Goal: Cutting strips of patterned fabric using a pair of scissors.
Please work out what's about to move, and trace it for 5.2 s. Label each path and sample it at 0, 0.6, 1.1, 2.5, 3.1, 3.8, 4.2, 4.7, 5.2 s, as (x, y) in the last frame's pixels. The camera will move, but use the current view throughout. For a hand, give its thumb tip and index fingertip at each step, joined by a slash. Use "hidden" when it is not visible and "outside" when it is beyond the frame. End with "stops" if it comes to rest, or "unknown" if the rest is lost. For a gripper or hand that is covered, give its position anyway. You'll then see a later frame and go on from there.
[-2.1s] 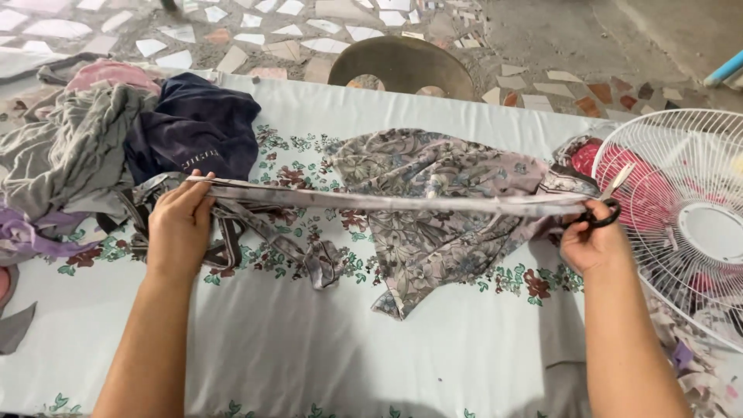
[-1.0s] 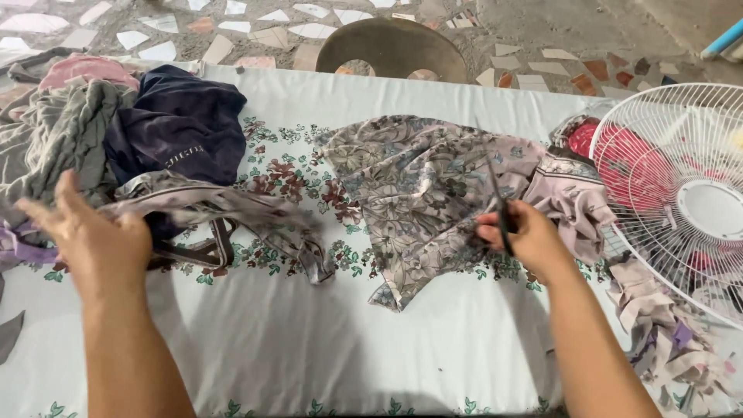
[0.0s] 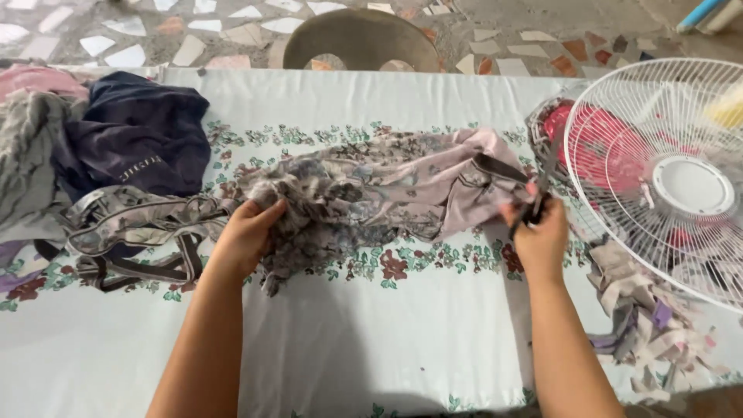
black-handled scissors: (540, 192) (532, 167) hidden (486, 188) (464, 133) (461, 47) (469, 147) (408, 172) (311, 214)
pink floral fabric piece: (389, 195) (380, 188) (366, 45) (408, 186) (410, 214) (415, 206) (406, 219) (405, 201) (410, 191)
left hand: (278, 197)/(277, 196) (288, 169)/(327, 177) (308, 83)/(308, 67) (387, 307)/(387, 288) (420, 360)/(427, 308) (363, 180)/(341, 147) (312, 150)/(306, 122) (269, 169)/(263, 167) (275, 168)/(272, 168)
right hand: (498, 208)/(529, 193) (496, 183)/(512, 170) unknown

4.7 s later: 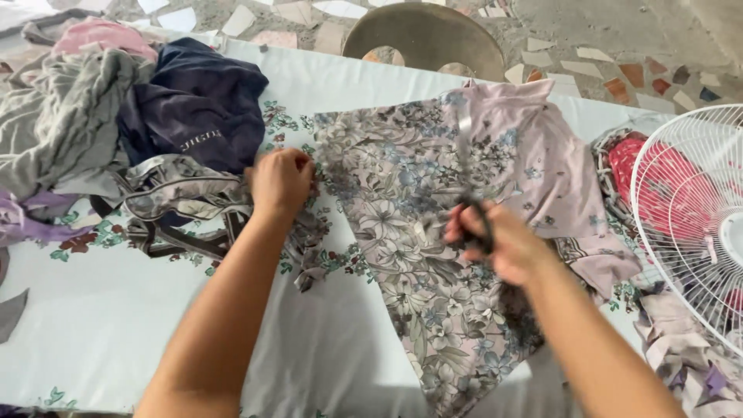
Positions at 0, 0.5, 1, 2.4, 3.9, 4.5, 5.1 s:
black-handled scissors: (467, 192) (360, 221) (345, 213) (338, 191) (327, 166) (321, 148) (584, 201)
left hand: (314, 165)/(308, 162) (322, 165)/(319, 164) (320, 159)/(308, 149) (323, 169)/(302, 157) (319, 174)/(302, 159) (319, 174)/(304, 159) (382, 161)/(385, 140)
right hand: (466, 203)/(457, 213) (378, 222)/(360, 259) (363, 217)/(345, 249) (341, 188)/(340, 222) (333, 160)/(330, 197) (327, 134)/(322, 171) (554, 221)/(569, 230)

